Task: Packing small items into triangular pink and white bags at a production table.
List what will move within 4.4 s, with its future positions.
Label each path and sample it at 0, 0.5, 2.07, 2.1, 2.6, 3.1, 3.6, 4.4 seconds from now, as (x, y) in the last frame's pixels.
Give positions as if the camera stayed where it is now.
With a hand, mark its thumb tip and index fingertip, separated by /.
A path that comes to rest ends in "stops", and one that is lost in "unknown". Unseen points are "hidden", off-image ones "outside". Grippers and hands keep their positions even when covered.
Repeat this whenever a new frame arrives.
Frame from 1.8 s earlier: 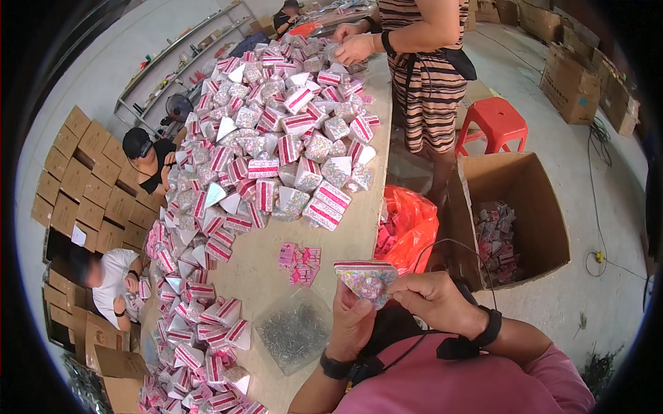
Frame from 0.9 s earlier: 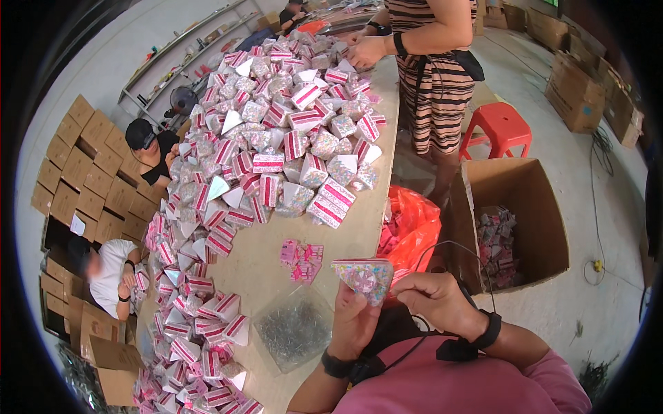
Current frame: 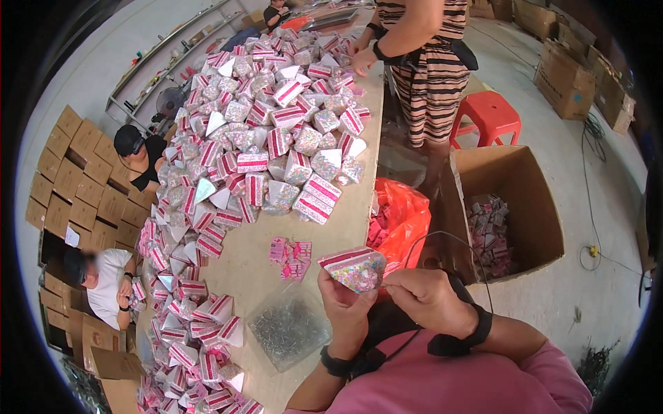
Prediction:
triangular glittery pouch with pink stripes: (354, 269) (352, 269) (371, 273) (371, 273) stops
left hand: (378, 288)/(340, 259) (379, 287)/(335, 258) (364, 288)/(365, 258) (364, 288)/(365, 258) (346, 281)/(365, 261) (362, 292)/(362, 257) stops
right hand: (392, 289)/(390, 284) (394, 289)/(394, 286) (392, 275)/(391, 274) (392, 276)/(391, 275) (393, 278)/(392, 276) (394, 276)/(393, 274) (393, 284)/(390, 280) (390, 285)/(389, 281)

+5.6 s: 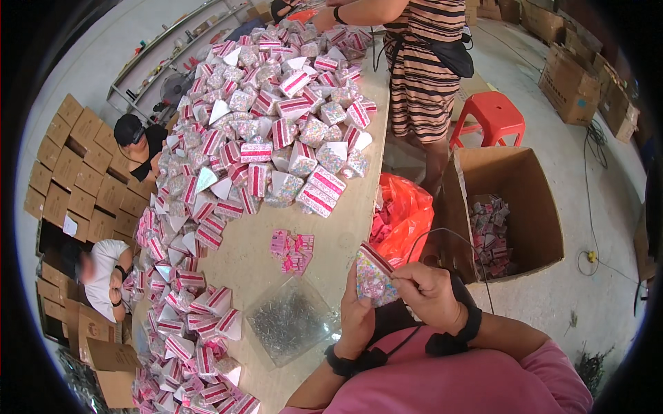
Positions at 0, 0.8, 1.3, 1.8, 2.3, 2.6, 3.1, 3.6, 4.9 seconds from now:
triangular glittery pouch with pink stripes: (375, 276) (377, 277) (382, 269) (383, 261) (382, 263) (380, 262) (389, 266) (396, 264) (402, 256)
pink paper hang tag: (412, 313) hidden hidden hidden hidden (421, 306) (434, 304) (447, 303) (442, 304)
left hand: (366, 296)/(363, 258) (381, 300)/(366, 258) (398, 289)/(364, 255) (402, 278)/(363, 250) (405, 277)/(363, 249) (406, 275)/(360, 249) (408, 283)/(378, 251) (407, 287)/(385, 251) (417, 276)/(384, 241)
right hand: (394, 282)/(394, 278) (398, 276)/(398, 273) (414, 266)/(414, 260) (418, 283)/(416, 274) (417, 285)/(418, 279) (420, 286)/(423, 283) (416, 281)/(421, 275) (427, 269)/(421, 274) (432, 268)/(431, 271)

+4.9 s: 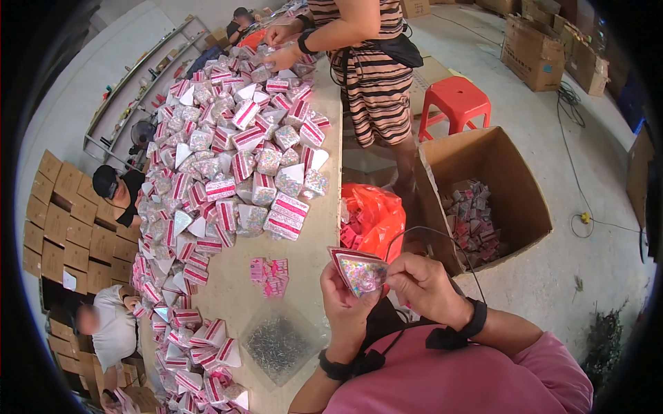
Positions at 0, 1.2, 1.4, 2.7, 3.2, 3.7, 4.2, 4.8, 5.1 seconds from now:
triangular glittery pouch with pink stripes: (359, 271) (356, 276) (356, 277) (352, 281) stops
pink paper hang tag: (407, 312) hidden hidden (424, 311) (438, 309) (436, 310) hidden hidden hidden
left hand: (378, 288)/(342, 259) (380, 285)/(337, 262) (381, 286)/(338, 263) (376, 292)/(338, 270) stops
right hand: (391, 278)/(390, 281) (395, 291)/(392, 282) (395, 290)/(392, 280) (389, 283)/(385, 289) (388, 295)/(387, 296) (384, 296)/(385, 296) (386, 294)/(389, 297) (384, 290)/(387, 293) (383, 288)/(382, 285)

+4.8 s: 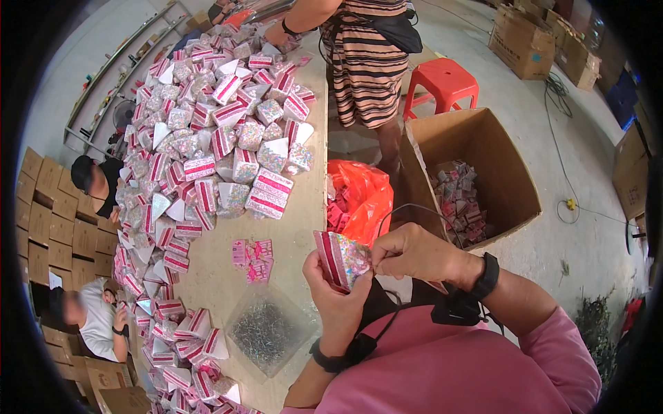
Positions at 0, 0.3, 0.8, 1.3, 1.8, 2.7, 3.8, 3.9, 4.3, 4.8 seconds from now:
triangular glittery pouch with pink stripes: (343, 260) (342, 259) (343, 256) (341, 251) (327, 261) stops
pink paper hang tag: hidden hidden hidden (420, 280) (411, 285) (428, 291) hidden hidden hidden hidden
left hand: (367, 272)/(325, 247) (368, 271)/(326, 246) (368, 263)/(332, 246) (364, 262)/(327, 242) (356, 268)/(313, 249) (357, 274)/(311, 253) stops
right hand: (381, 269)/(384, 272) (379, 266)/(378, 263) (384, 265)/(368, 245) (373, 249)/(375, 254) (366, 260)/(359, 263) (370, 273)/(365, 272) (366, 270)/(364, 269) (366, 270)/(364, 269) (368, 267)/(368, 267) (367, 271)/(365, 276)

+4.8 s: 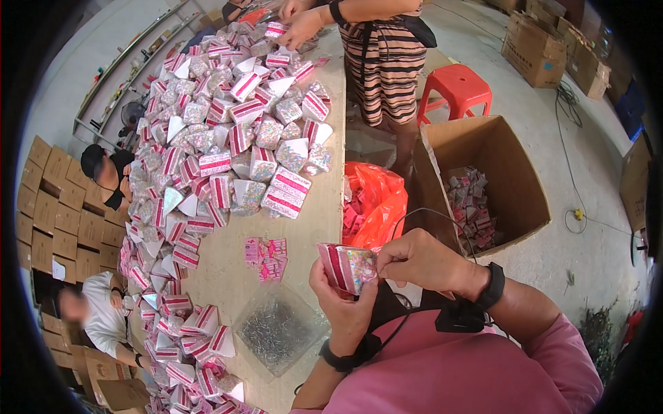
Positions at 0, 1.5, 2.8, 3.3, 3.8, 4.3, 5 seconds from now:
clear plastic tray of metal pins: (279, 328) (279, 328) (279, 328) (282, 336) (280, 330) (274, 326) (277, 313)
left hand: (374, 278)/(324, 254) (366, 278)/(317, 260) (279, 365)/(277, 363) (269, 371)/(267, 368) (259, 362)/(248, 358) (260, 353)/(246, 346) (251, 339)/(239, 335)
right hand: (386, 273)/(384, 277) (368, 272)/(374, 268) (311, 273)/(306, 269) (293, 260)/(272, 252) (296, 253)/(274, 247) (290, 329)/(285, 328) (267, 334)/(262, 331)

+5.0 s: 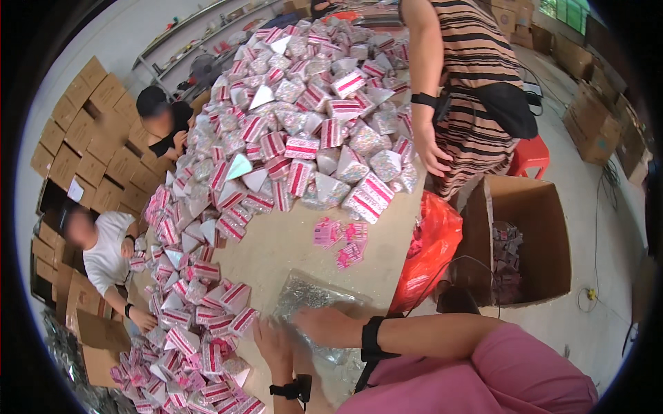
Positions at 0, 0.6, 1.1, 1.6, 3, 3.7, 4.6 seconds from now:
pink paper hang tag: hidden hidden hidden (351, 253) (369, 285) (421, 297) (440, 331)
left hand: (279, 328)/(268, 320) (297, 342)/(287, 330) (303, 342)/(298, 332) (364, 270)/(360, 267) (357, 299)/(353, 258) (385, 313)/(377, 285) (401, 317)/(404, 288)
right hand: (306, 328)/(302, 324) (310, 324)/(310, 324) (323, 324)/(320, 322) (410, 282)/(410, 278) (422, 275)/(423, 274) (424, 271)/(420, 272) (402, 312)/(400, 317)

